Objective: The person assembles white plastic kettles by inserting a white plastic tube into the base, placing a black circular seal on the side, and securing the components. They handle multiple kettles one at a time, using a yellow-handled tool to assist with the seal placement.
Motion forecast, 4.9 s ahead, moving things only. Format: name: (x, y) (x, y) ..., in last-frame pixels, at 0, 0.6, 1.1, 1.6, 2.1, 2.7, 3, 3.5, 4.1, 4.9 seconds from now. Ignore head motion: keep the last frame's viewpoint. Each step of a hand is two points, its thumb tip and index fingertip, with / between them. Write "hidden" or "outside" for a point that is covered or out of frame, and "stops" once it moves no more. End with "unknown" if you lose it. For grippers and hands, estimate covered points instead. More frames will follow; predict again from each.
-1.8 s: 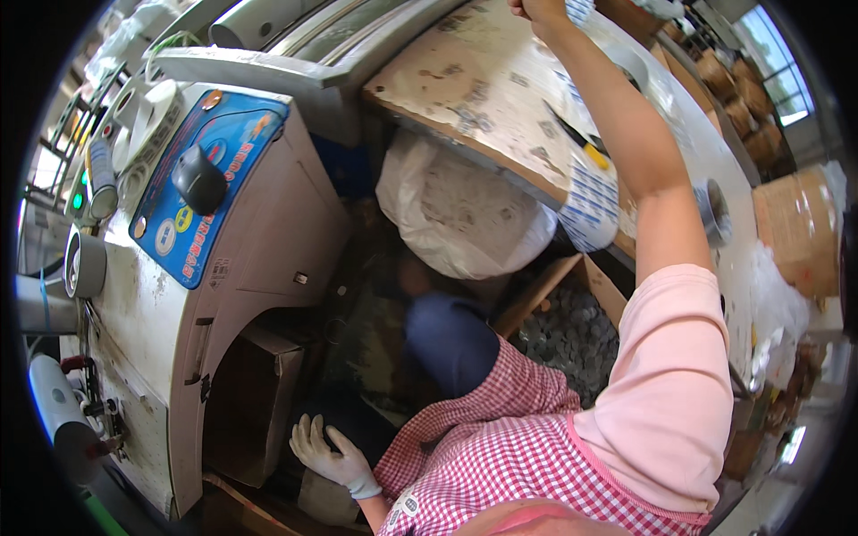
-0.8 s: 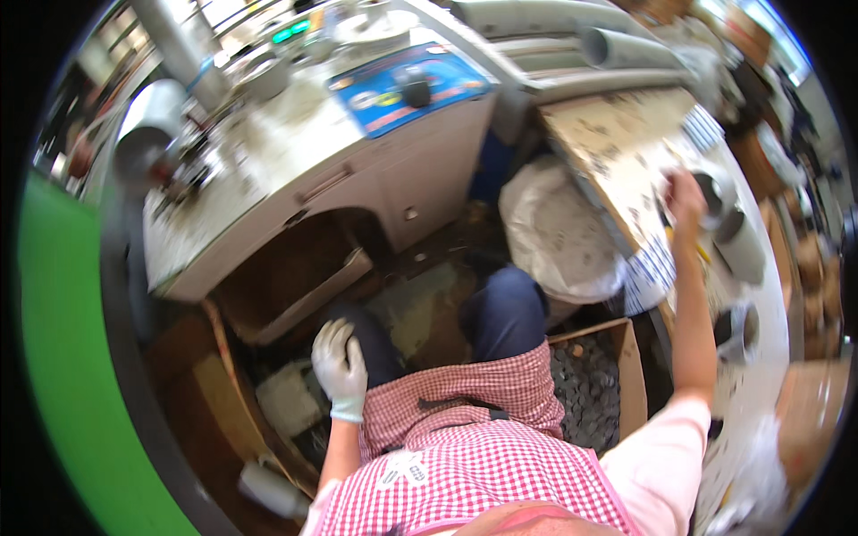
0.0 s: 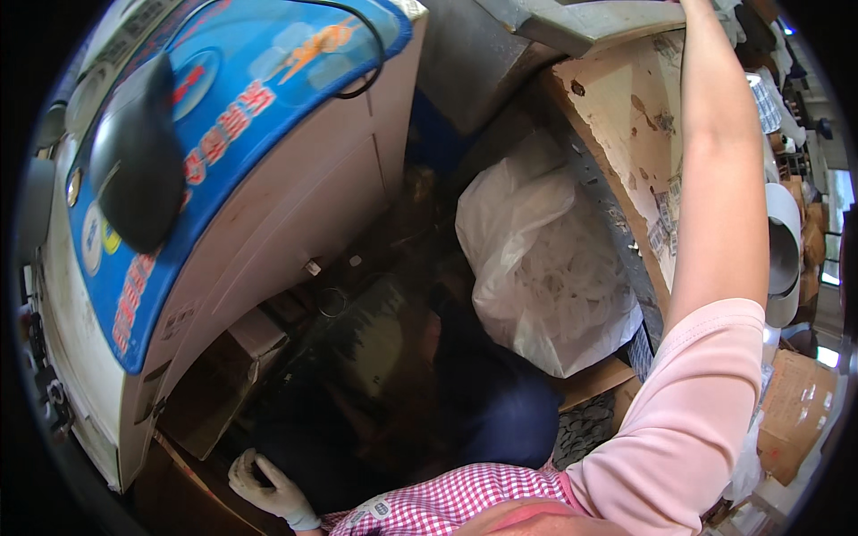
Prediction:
white plastic kettle shell: hidden hidden (812, 316) (799, 325) (783, 335) stops
yellow-handled knife: (728, 329) (728, 329) (728, 329) (728, 329) (728, 329) (728, 329) (728, 329) (728, 329) (603, 446) (368, 532)
left hand: (256, 459)/(249, 453) (262, 452)/(255, 445) (259, 456)/(251, 445) (271, 522)/(262, 520) outside outside outside outside outside outside
right hand: outside outside (800, 282)/(799, 268) (779, 264)/(781, 249) (483, 470)/(468, 469) outside/(379, 517) outside/(433, 459) outside (704, 203)/(699, 199) outside/(394, 527)

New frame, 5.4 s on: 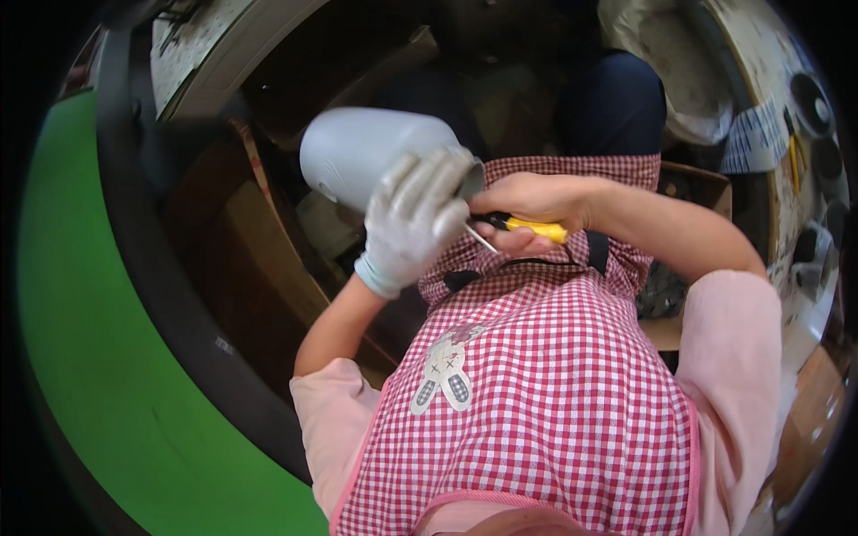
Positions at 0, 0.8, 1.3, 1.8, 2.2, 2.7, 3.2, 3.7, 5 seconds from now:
white plastic kettle shell: (378, 158) (244, 118) (329, 139) (327, 156) (343, 130) (345, 133) (363, 140) (409, 139) (489, 151)
yellow-handled knife: (520, 225) (734, 147) (791, 129) stops
white plastic ring: hidden hidden hidden hidden hidden hidden hidden (502, 88) (457, 176)
left hand: (461, 206)/(452, 206) (251, 131)/(235, 156) (319, 147)/(286, 174) (255, 168)/(265, 177) (248, 122)/(257, 123) (236, 123)/(245, 118) (289, 166)/(280, 159) (475, 182)/(339, 76) (515, 213)/(434, 113)
right hand: (458, 196)/(479, 228) (780, 84)/(790, 88) unknown

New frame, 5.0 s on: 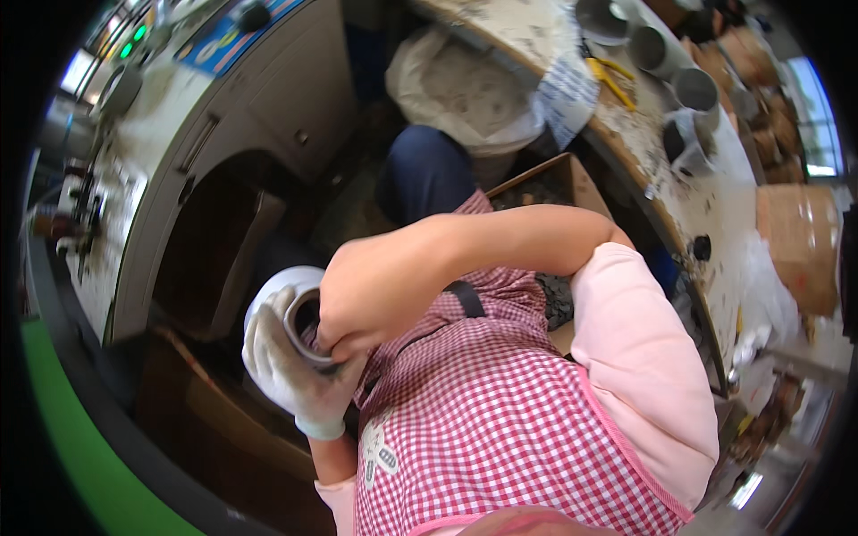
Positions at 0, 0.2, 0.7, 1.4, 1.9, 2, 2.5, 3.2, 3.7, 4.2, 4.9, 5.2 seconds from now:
white plastic kettle shell: (295, 315) (293, 287) (307, 243) (284, 259) (258, 279) (255, 282) (267, 281) (265, 292) (261, 293) (286, 256) (274, 263) (274, 273)
yellow-handled knife: (590, 59) (590, 59) (590, 59) (590, 59) (590, 59) (590, 59) (590, 59) (590, 59) (590, 59) (510, 102) (304, 264) (314, 265)
dark circular seal: hidden hidden hidden (516, 174) (301, 292) (302, 296) (311, 302) (295, 312) (288, 315) (271, 309) (278, 266) (278, 268)
left hand: (359, 330)/(257, 305) (289, 327)/(218, 311) (312, 309)/(277, 289) (272, 325)/(276, 298) (294, 323)/(281, 298) (292, 325)/(282, 303) (309, 317)/(285, 302) (285, 325)/(277, 304) (298, 316)/(269, 302) (272, 320)/(267, 297) (267, 294)/(277, 268) (267, 296)/(278, 270)
right hand: (350, 350)/(348, 342) (312, 285)/(319, 270) (523, 161)/(524, 159) (515, 185)/(508, 176) (305, 289)/(299, 280) (304, 290)/(306, 283) (309, 297)/(327, 294) (295, 310)/(323, 279) (296, 299)/(320, 289) (579, 43)/(582, 42) (322, 261)/(284, 254) (328, 266)/(283, 266)

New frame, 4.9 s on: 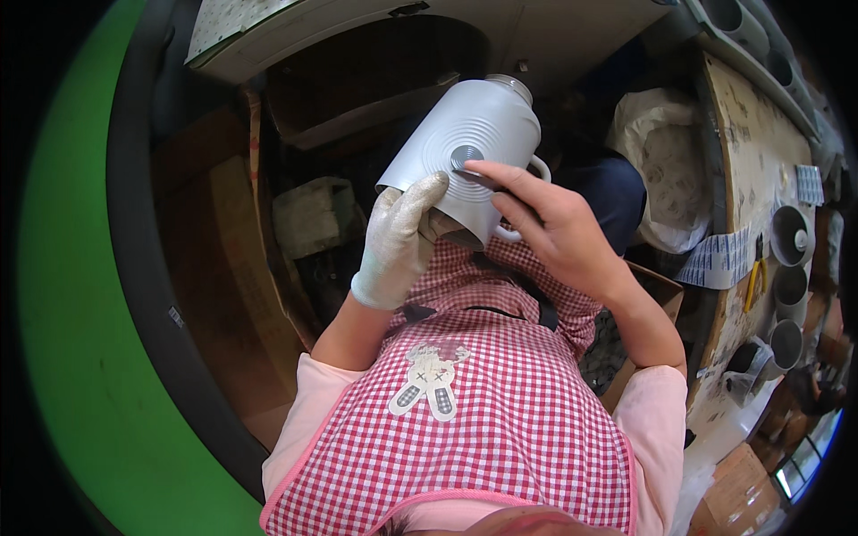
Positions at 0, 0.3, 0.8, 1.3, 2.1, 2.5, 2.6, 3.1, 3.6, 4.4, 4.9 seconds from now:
white plastic kettle shell: (465, 154) (454, 161) (427, 143) (469, 165) (515, 173) (189, 27) (147, 3) outside outside outside hidden
white plastic kettle shell: hidden hidden hidden (231, 170) (231, 170) (231, 170) (231, 170) (231, 170) (231, 170) (236, 170) (309, 169)
yellow-handled knife: (493, 185) (499, 194) (590, 276) (619, 173) (634, 237) (742, 317) (741, 331) stops
dark circular seal: (466, 161) (463, 161) (471, 158) (446, 189) (477, 230) outside hidden hidden hidden hidden hidden
left hand: (435, 173)/(457, 159) (431, 174)/(453, 160) (468, 185)/(471, 174) (429, 206)/(437, 177) (440, 189)/(438, 139) (166, 81)/(153, 68) (142, 27)/(131, 22) unknown
right hand: (507, 198)/(481, 157) (505, 205)/(472, 167) (510, 223)/(482, 166) (643, 109)/(614, 91) (661, 172)/(632, 157) (747, 287)/(757, 295) (752, 282)/(763, 285) (604, 175)/(609, 161) (604, 172)/(607, 159) (613, 170)/(616, 157) (607, 170)/(583, 153)

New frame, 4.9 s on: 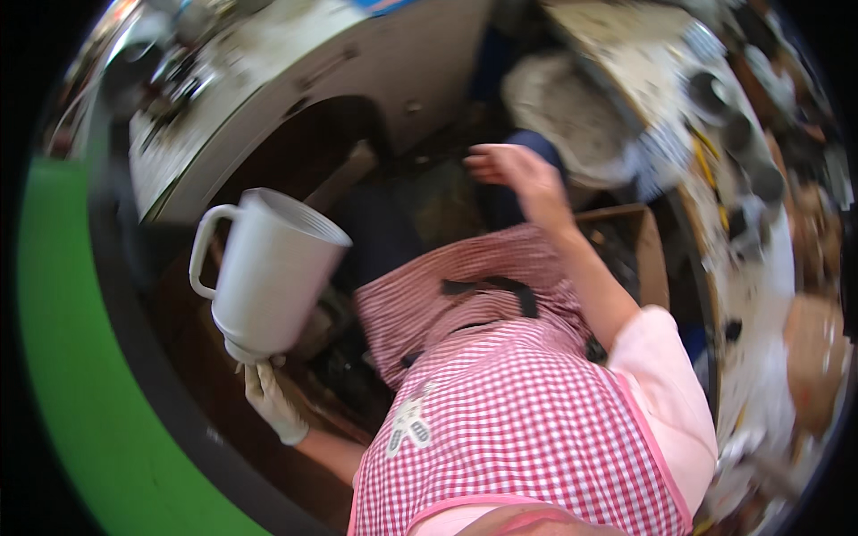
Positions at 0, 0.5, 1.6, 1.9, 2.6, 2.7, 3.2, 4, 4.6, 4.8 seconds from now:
white plastic kettle shell: (275, 275) (471, 275) (329, 255) (340, 264) (346, 268) (346, 270) (350, 274) (271, 199) (276, 246) (316, 253)
yellow-handled knife: (720, 208) (720, 208) (667, 183) (515, 196) (453, 247) (481, 268) (490, 307) (457, 213) (716, 186) (709, 196)
left hand: (257, 356)/(257, 344) (422, 225)/(418, 210) (252, 262)/(248, 242) (382, 306)/(340, 291) (447, 287)/(428, 273) (451, 295)/(433, 280) (440, 315)/(440, 289) (327, 199)/(275, 198) (188, 242)/(191, 230) (233, 235)/(228, 226)
right hand: (501, 148)/(478, 148) (547, 223)/(529, 200) (671, 168)/(654, 159) (537, 203)/(522, 201) (452, 241)/(481, 263) (464, 258)/(494, 287) (443, 302)/(462, 321) (441, 174)/(451, 209) (700, 171)/(709, 166) (603, 151)/(605, 149)

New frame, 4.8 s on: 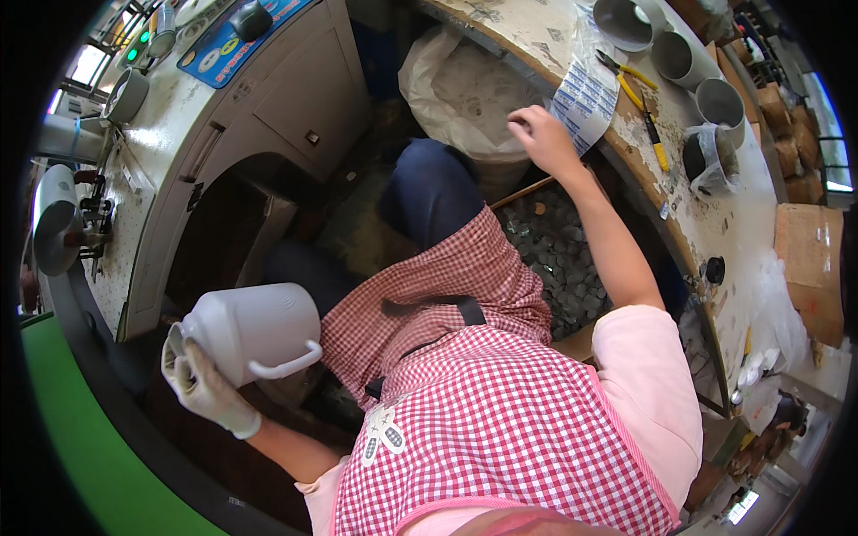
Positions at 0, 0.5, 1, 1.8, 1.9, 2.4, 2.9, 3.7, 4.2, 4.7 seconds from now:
white plastic kettle shell: (58, 221) (58, 221) (58, 221) (58, 221) (58, 221) (58, 221) (58, 221) (58, 221) (82, 87) outside
white plastic kettle shell: (251, 335) (269, 326) (283, 336) (282, 328) (282, 326) (283, 328) (288, 330) (273, 285) (338, 261) hidden
white plastic ring: hidden (487, 88) (435, 145) (293, 334) (289, 324) (322, 324) hidden hidden hidden hidden
left hand: (182, 344)/(177, 334) (279, 357)/(196, 328) (306, 350)/(199, 332) (350, 337)/(252, 310) (352, 337)/(257, 308) (366, 337)/(284, 305) (371, 330)/(304, 293) (266, 353)/(271, 303) (316, 333)/(327, 283) unknown
right hand: (520, 120)/(524, 117) (487, 85)/(481, 90) (436, 180)/(442, 171) (338, 345)/(298, 344) (336, 340)/(295, 338) (351, 328)/(329, 328) (365, 349)/(356, 333) (126, 194)/(148, 172) unknown

